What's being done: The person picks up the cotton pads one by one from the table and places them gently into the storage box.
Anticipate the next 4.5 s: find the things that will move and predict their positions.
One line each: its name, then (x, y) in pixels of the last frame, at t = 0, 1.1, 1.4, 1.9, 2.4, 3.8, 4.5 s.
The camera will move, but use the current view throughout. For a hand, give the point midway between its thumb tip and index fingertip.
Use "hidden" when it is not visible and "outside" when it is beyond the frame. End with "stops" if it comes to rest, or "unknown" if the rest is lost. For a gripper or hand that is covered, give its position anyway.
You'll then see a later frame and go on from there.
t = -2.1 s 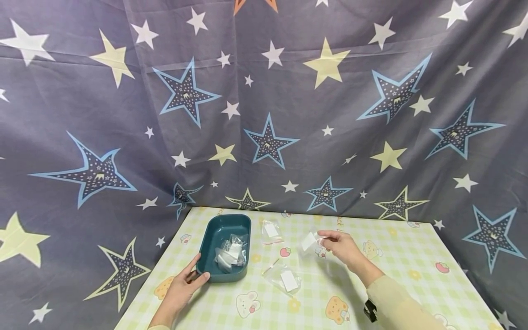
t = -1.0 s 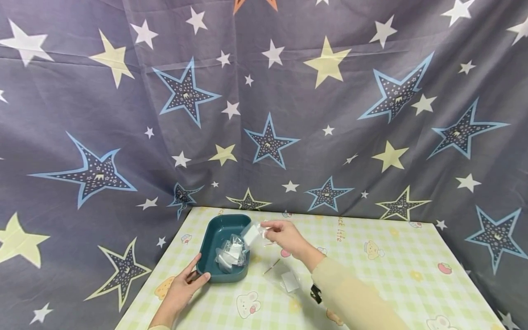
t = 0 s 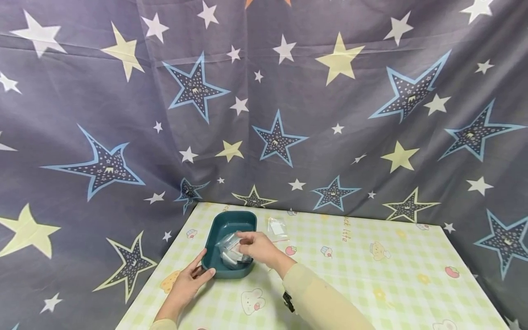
right hand: (230, 240) (257, 236) (271, 235) (285, 239) (291, 250) (282, 273) (283, 273)

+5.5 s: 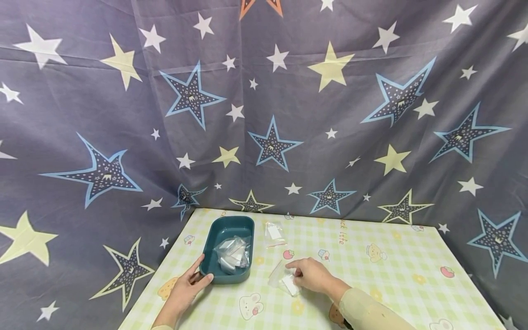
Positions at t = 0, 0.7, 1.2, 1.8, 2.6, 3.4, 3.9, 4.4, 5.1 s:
white cotton pad in clear bag: (287, 280) (291, 273) (294, 269) (293, 256) (284, 245) (250, 242) (234, 246) (231, 250) (231, 250)
right hand: (283, 272) (287, 265) (290, 260) (291, 248) (282, 238) (249, 238) (232, 242) stops

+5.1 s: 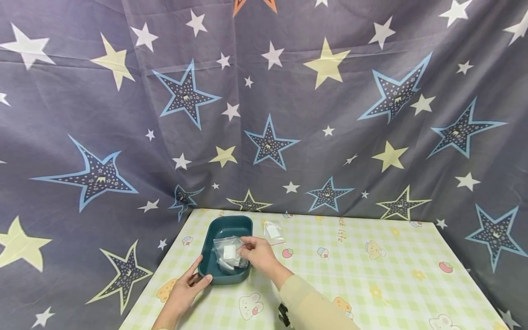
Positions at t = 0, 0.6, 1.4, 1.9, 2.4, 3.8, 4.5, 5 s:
white cotton pad in clear bag: (273, 231) (273, 231) (273, 231) (273, 231) (273, 231) (279, 231) (291, 238) (312, 239)
right hand: (233, 243) (247, 240) (274, 236) (264, 247) (268, 246) (271, 242) (286, 241) (308, 241)

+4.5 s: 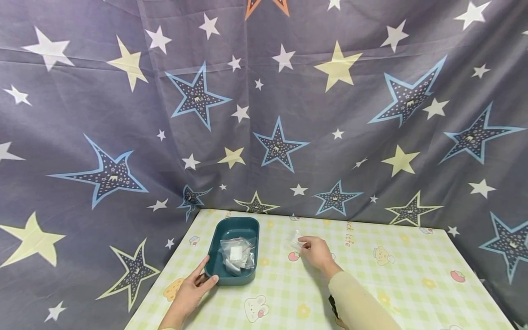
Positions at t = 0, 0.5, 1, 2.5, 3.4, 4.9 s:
white cotton pad in clear bag: (299, 241) (319, 242) (327, 244) (328, 236) (319, 229) (290, 215)
right hand: (293, 243) (314, 244) (324, 245) (324, 237) (316, 232) (289, 218)

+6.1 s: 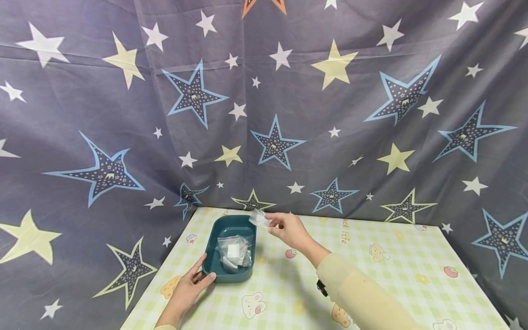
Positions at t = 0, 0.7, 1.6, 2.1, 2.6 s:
white cotton pad in clear bag: (260, 219) (242, 237) (239, 245) stops
right hand: (260, 223) (241, 240) (235, 257) (236, 254) (266, 248)

